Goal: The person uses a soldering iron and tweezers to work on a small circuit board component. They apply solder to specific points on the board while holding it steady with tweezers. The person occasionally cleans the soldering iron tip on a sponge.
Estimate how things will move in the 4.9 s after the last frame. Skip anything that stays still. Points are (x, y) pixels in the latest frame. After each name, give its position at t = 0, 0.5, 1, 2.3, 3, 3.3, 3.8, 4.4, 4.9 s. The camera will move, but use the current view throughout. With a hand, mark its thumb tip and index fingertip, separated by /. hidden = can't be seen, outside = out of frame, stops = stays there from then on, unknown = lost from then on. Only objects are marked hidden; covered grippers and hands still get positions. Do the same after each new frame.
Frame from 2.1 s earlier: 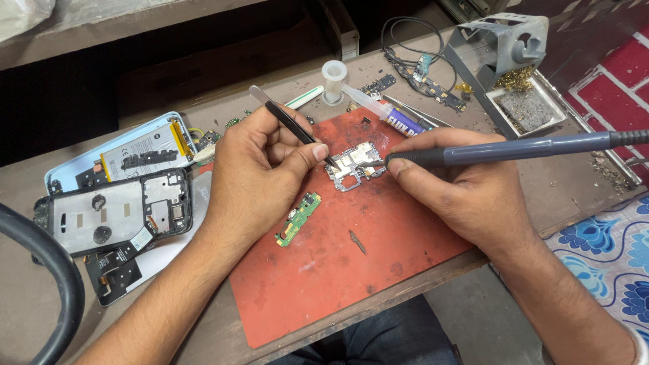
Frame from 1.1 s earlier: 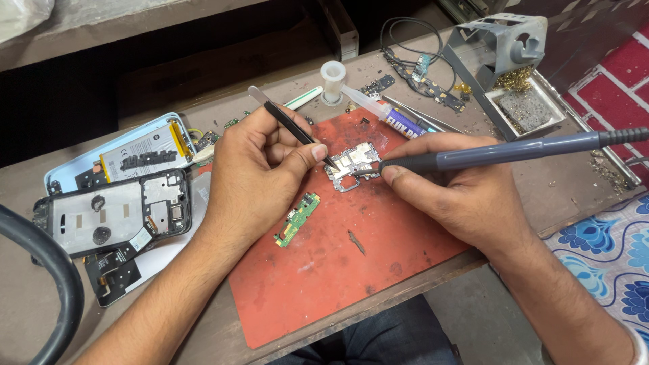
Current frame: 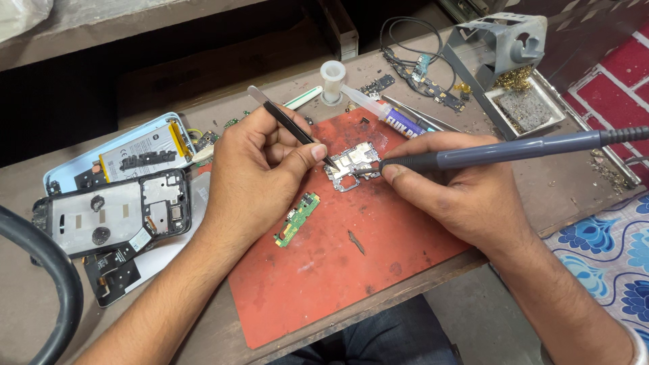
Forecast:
blue-grey soldering iron: (497, 153) (499, 153) (499, 153) (521, 146) (522, 146) (523, 146) (521, 146) (523, 145) (525, 143)
right hand: (392, 172)/(390, 162) (393, 171)/(391, 160) (394, 172)/(392, 161) (413, 152)/(412, 149) stops

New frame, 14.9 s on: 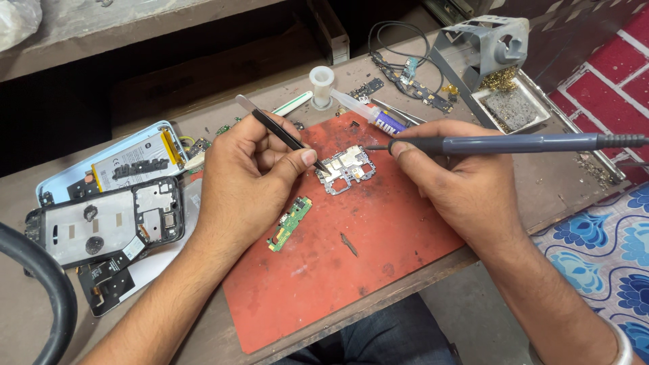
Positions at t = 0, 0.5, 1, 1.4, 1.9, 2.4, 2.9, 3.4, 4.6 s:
blue-grey soldering iron: (500, 144) (502, 145) (503, 144) (522, 140) (518, 142) (520, 139) (521, 139) (517, 141) (515, 141)
right hand: (399, 149)/(399, 144) (399, 148)/(399, 144) (401, 148)/(400, 145) (418, 152)/(411, 149) (413, 156)/(410, 153) stops

